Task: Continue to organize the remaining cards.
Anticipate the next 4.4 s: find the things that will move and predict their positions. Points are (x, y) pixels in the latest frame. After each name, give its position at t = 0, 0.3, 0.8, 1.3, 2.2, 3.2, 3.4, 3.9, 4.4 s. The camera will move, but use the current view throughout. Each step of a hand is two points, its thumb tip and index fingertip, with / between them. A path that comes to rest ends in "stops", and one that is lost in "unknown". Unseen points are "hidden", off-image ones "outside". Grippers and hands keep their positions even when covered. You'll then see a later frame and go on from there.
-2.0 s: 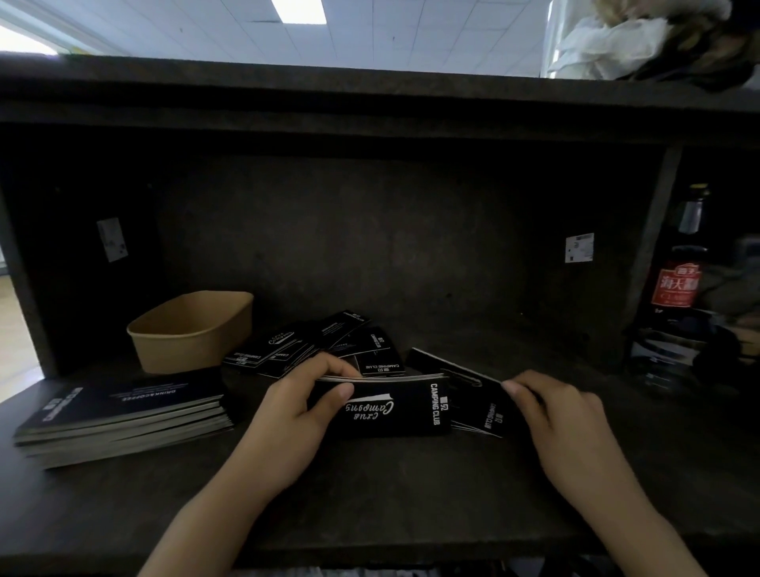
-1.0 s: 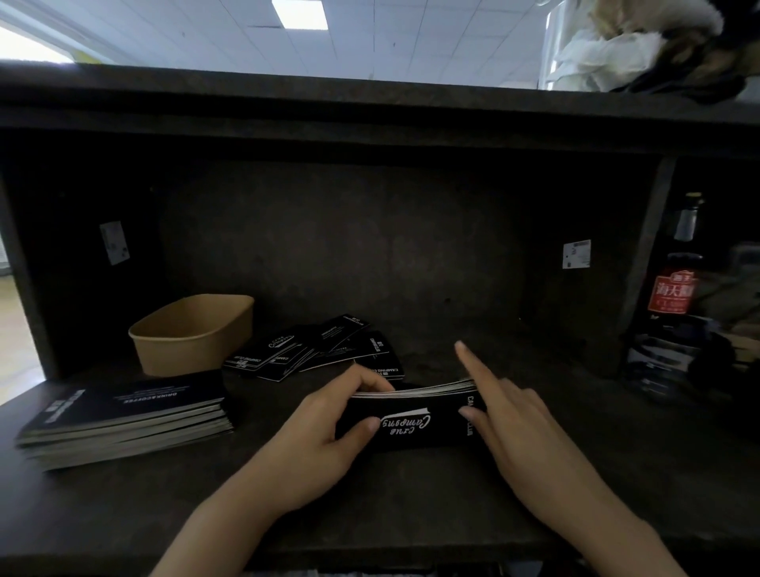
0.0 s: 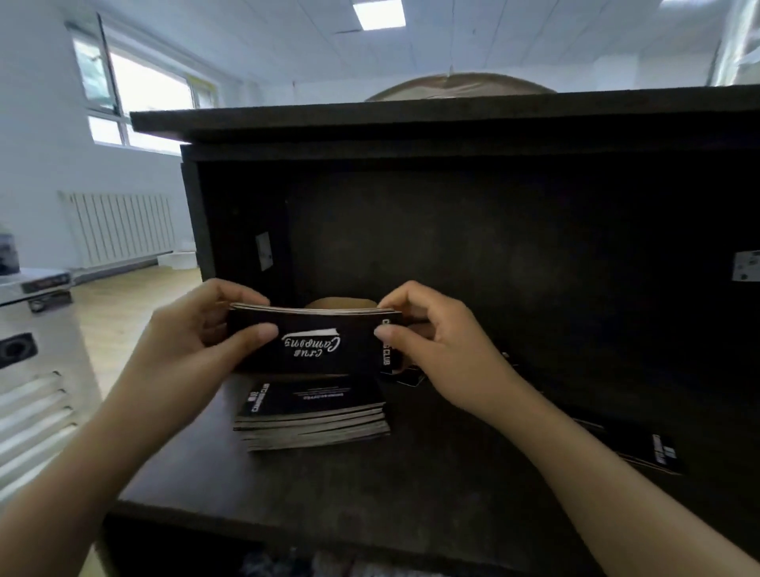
bunch of black printed cards: (315, 340) (306, 372) (337, 384) stops
bunch of black printed cards: (629, 443) (629, 443) (629, 443) (557, 442) (515, 448) (542, 437) (548, 440) (564, 454) (555, 450)
left hand: (276, 333)/(272, 311) (274, 359)/(265, 342) (314, 355)/(323, 343) (554, 464)/(554, 403) (451, 398)/(457, 396) (496, 435)/(504, 407) (507, 439)/(498, 354) (531, 457)/(549, 380) (517, 446)/(542, 401)
right hand: (377, 324)/(372, 317) (356, 345)/(356, 339) (429, 353)/(433, 335) (623, 468)/(603, 436) (592, 502)/(576, 439) (664, 437)/(658, 425) (649, 435)/(634, 426) (656, 427)/(621, 434) (615, 462)/(589, 411)

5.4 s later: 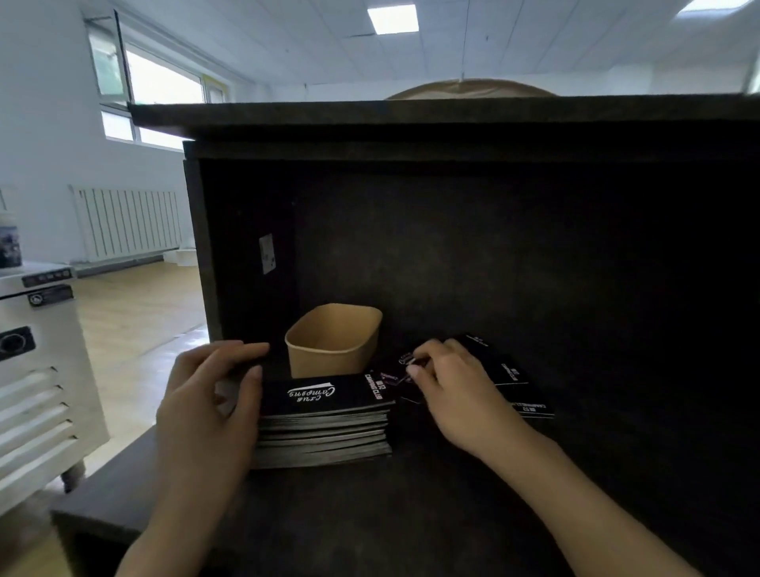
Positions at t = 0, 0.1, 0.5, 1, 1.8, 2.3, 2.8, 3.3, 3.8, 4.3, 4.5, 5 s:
bunch of black Drink & Coffee cards: (505, 375) (505, 375) (505, 375) (570, 397) (612, 412) (597, 418) (593, 409) (578, 408) (591, 415) (532, 359) (531, 371) (564, 410)
left hand: (257, 370)/(269, 346) (299, 356)/(318, 348) (506, 431)/(497, 388) (501, 400)/(490, 375) (478, 389)/(447, 355) (560, 454)/(537, 395) (528, 443)/(544, 382) (531, 439)/(534, 360) (544, 448)/(561, 370) (490, 354)/(502, 340) (490, 361)/(504, 350) (513, 388)/(524, 375)
right hand: (407, 358)/(410, 346) (458, 367)/(467, 340) (559, 442)/(542, 398) (586, 425)/(587, 398) (601, 421)/(609, 383) (604, 429)/(604, 391) (612, 425)/(652, 384) (627, 394)/(622, 380) (594, 420)/(584, 385) (582, 423)/(574, 386) (576, 433)/(563, 390) (606, 407)/(581, 412)

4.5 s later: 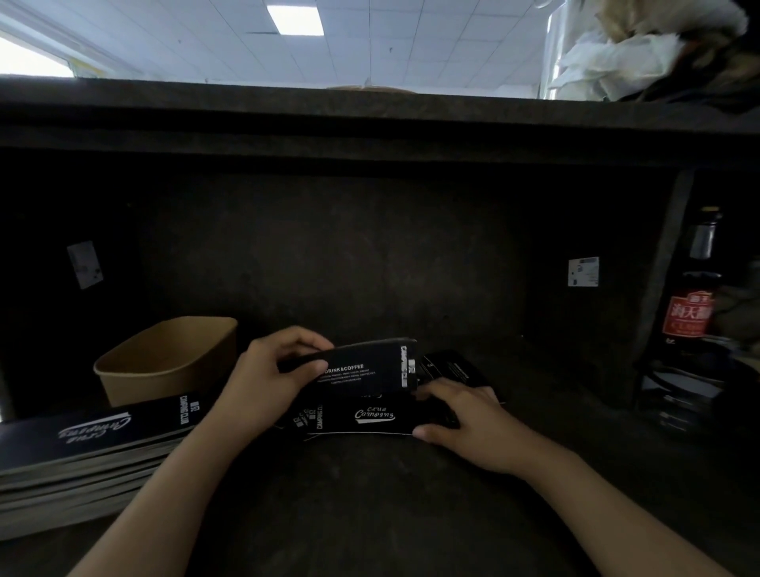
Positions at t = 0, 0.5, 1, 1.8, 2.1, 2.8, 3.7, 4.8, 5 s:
bunch of black Drink & Coffee cards: (354, 370) (382, 406) (407, 422) (394, 408) (399, 413) (395, 415) (399, 416) (382, 401) (389, 409)
left hand: (325, 363)/(334, 351) (350, 389)/(356, 373) (383, 419)/(397, 390) (374, 415)/(387, 361) (376, 412)/(391, 391) (375, 413)/(393, 356) (375, 410)/(380, 394) (363, 403)/(376, 383) (367, 405)/(380, 387)
right hand: (410, 425)/(405, 383) (437, 395)/(412, 403) (483, 401)/(487, 382) (444, 373)/(423, 383) (461, 400)/(490, 396) (425, 373)/(407, 404) (497, 362)/(494, 362) (494, 365)/(495, 361) (488, 363)/(488, 366)

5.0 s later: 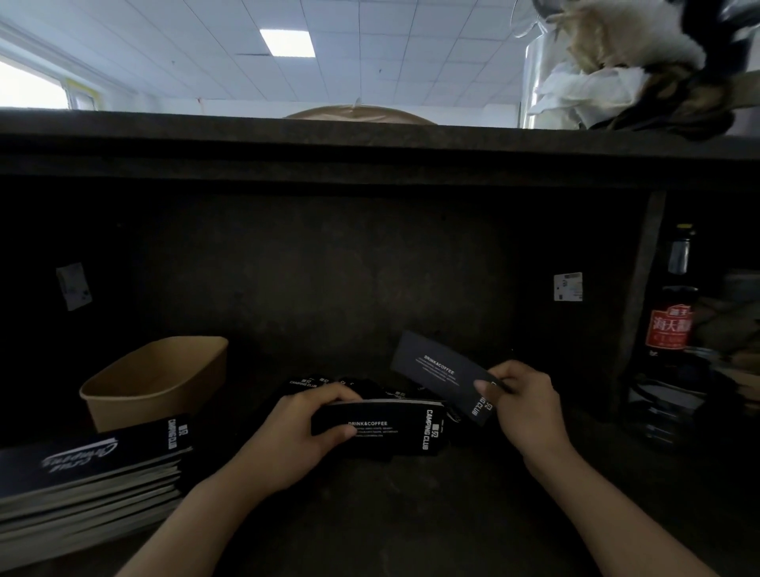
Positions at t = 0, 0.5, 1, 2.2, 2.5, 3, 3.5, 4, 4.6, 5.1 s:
bunch of black Drink & Coffee cards: (380, 428) (381, 430) (387, 434) (384, 435) (385, 437) (386, 430) (387, 434) (214, 390) (96, 449) (87, 450)
left hand: (358, 425)/(370, 406) (361, 433)/(367, 373) (364, 433)/(357, 428) (372, 443)/(381, 412) (374, 442)/(378, 418) (373, 443)/(376, 377) (379, 443)/(381, 405) (164, 396)/(173, 362) outside/(29, 486) (95, 469)/(111, 461)
right hand: (478, 379)/(477, 382) (432, 391)/(418, 415) (448, 428)/(473, 401) (446, 378)/(447, 383) (459, 411)/(471, 374) (483, 390)/(474, 359) (404, 430)/(401, 425) (256, 379)/(254, 378) (149, 463)/(138, 462) (267, 426)/(291, 385)

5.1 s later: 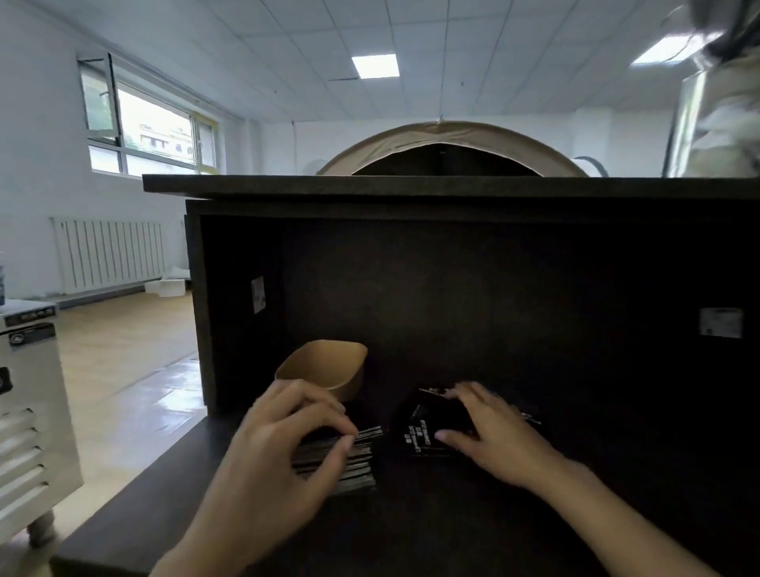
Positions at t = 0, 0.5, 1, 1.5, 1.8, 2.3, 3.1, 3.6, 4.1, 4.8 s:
bunch of black Club Camping cards: (445, 428) (529, 478) (519, 473) (504, 435) (512, 477) (511, 481) (523, 490) (513, 477) (508, 474) (521, 473)
left hand: (354, 442)/(358, 438) (507, 493)/(492, 444) (495, 497)/(497, 449) (454, 435)/(468, 428) (461, 457)/(471, 455) (470, 475)/(474, 457) (472, 481)/(490, 456) (468, 473)/(482, 443) (468, 472)/(476, 452) (475, 468)/(478, 435)
right hand: (429, 427)/(437, 394) (541, 528)/(533, 464) (532, 482)/(534, 435) (561, 432)/(548, 425) (538, 485)/(516, 442) (574, 450)/(559, 437) (571, 473)/(590, 430) (600, 463)/(619, 424) (561, 488)/(556, 447) (560, 432)/(524, 448)

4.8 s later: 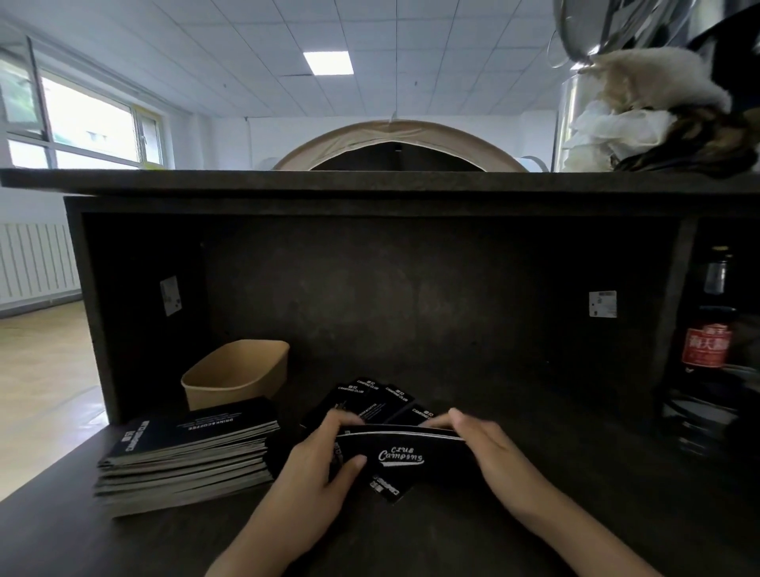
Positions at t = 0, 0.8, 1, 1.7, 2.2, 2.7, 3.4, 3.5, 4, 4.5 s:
bunch of black Club Camping cards: (401, 453) (392, 455) (392, 456) (401, 464) (396, 460) (397, 462) (403, 461) (405, 456) (207, 385) (199, 411)
left hand: (365, 453)/(367, 421) (353, 445)/(357, 444) (356, 450)/(358, 442) (367, 459)/(380, 444) (362, 458)/(373, 444) (361, 460)/(372, 444) (367, 462)/(378, 445) (365, 456)/(375, 443) (148, 391)/(178, 383) (182, 417)/(184, 413)
right hand: (446, 411)/(413, 430) (445, 457)/(442, 432) (446, 465)/(447, 428) (459, 450)/(457, 409) (447, 472)/(447, 445) (452, 474)/(467, 442) (424, 453)/(418, 462) (427, 451)/(414, 451) (265, 391)/(247, 364) (278, 383)/(273, 362)

